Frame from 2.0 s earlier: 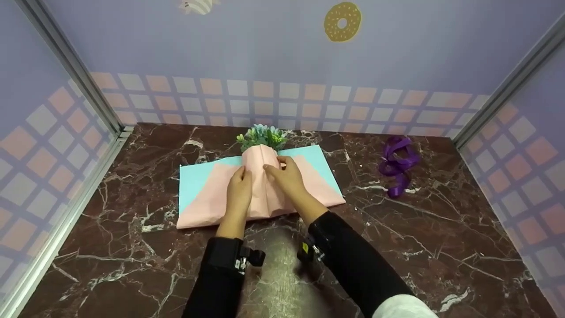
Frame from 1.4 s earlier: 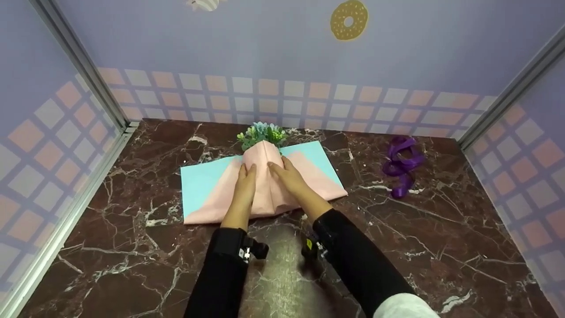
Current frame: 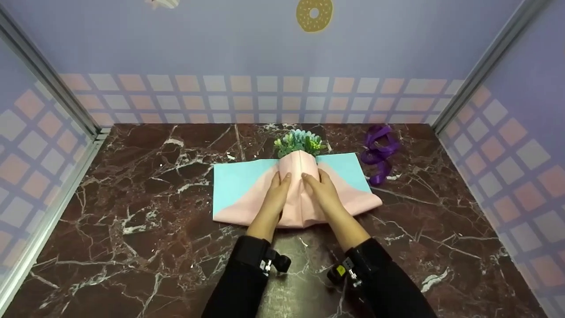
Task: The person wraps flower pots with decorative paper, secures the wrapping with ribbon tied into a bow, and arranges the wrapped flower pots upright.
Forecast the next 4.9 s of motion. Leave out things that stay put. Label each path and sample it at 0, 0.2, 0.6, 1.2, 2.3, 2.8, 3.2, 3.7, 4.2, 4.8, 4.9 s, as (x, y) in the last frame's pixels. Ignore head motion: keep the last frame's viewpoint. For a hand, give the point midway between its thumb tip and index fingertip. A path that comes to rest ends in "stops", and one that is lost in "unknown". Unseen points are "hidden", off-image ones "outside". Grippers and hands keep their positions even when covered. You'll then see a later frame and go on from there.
left hand: (282, 166) (280, 168) (276, 172) (274, 172) (279, 166) (279, 165) (274, 165) (255, 169) (225, 195) (246, 199) (252, 196)
right hand: (307, 167) (305, 167) (303, 168) (300, 169) (297, 159) (287, 160) (282, 164) (276, 171) (282, 172) stops

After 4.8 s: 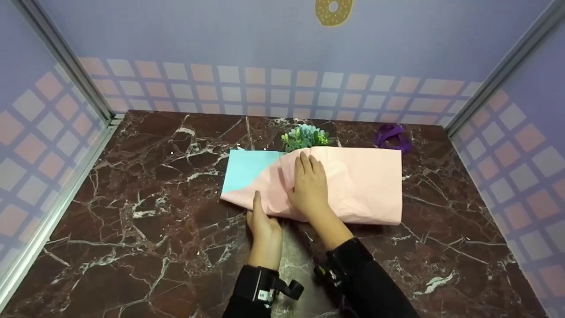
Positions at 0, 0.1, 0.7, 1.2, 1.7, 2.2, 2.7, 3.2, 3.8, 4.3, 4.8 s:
pink and blue wrapping paper: (311, 185) (311, 185) (312, 185) (313, 185) (322, 186) (325, 188) (326, 182) (327, 180) stops
flower pot with blue flowers: (305, 138) (304, 138) (309, 137) (309, 139) (306, 139) (311, 140) hidden hidden hidden (294, 131) (290, 131)
left hand: (254, 190) (260, 188) (255, 184) (258, 178) (275, 175) (292, 172) (308, 166) (319, 167) (317, 165) (311, 152) (309, 153)
right hand: (294, 166) (293, 166) (299, 164) (303, 166) (299, 163) (307, 165) (318, 167) (317, 162) (321, 171) (325, 175) (332, 173)

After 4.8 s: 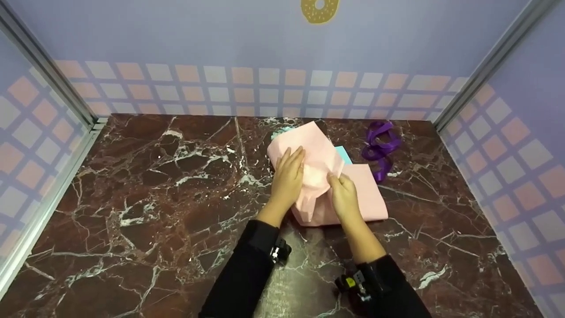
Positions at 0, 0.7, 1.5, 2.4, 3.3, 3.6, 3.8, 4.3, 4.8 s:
left hand: (300, 153) (304, 156) (313, 160) (318, 163) (321, 165) (317, 165) stops
right hand: (324, 172) (322, 181) (323, 186) (329, 179) (334, 185) (329, 184) (331, 182) (329, 169) (323, 166)

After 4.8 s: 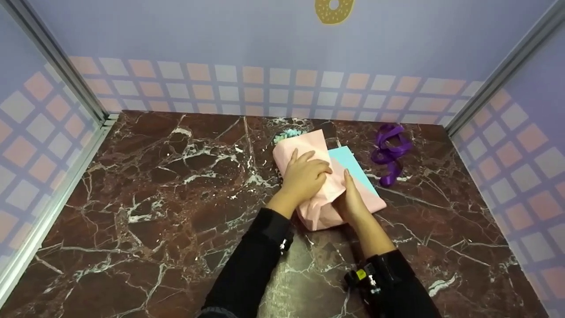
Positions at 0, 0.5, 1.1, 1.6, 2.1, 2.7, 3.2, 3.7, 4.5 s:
right hand: (332, 168) (332, 170) (358, 172) (372, 189) (376, 197) (375, 192) (375, 187) (369, 183) (355, 183)

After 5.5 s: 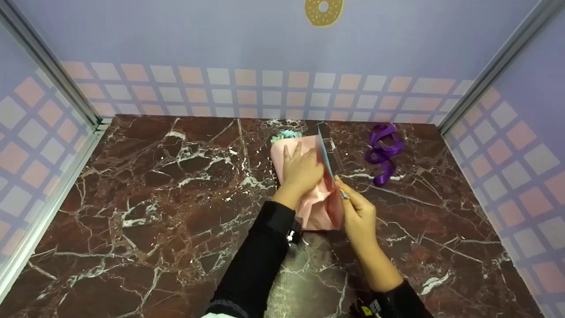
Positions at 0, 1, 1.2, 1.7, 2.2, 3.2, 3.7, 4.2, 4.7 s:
left hand: (318, 151) (321, 180) (321, 180) (321, 154) (318, 159) (306, 160) (296, 153) (287, 156) (288, 152)
right hand: (336, 185) (352, 177) (349, 177) (333, 177) (318, 183) (306, 177) (306, 174) (308, 169) (310, 168)

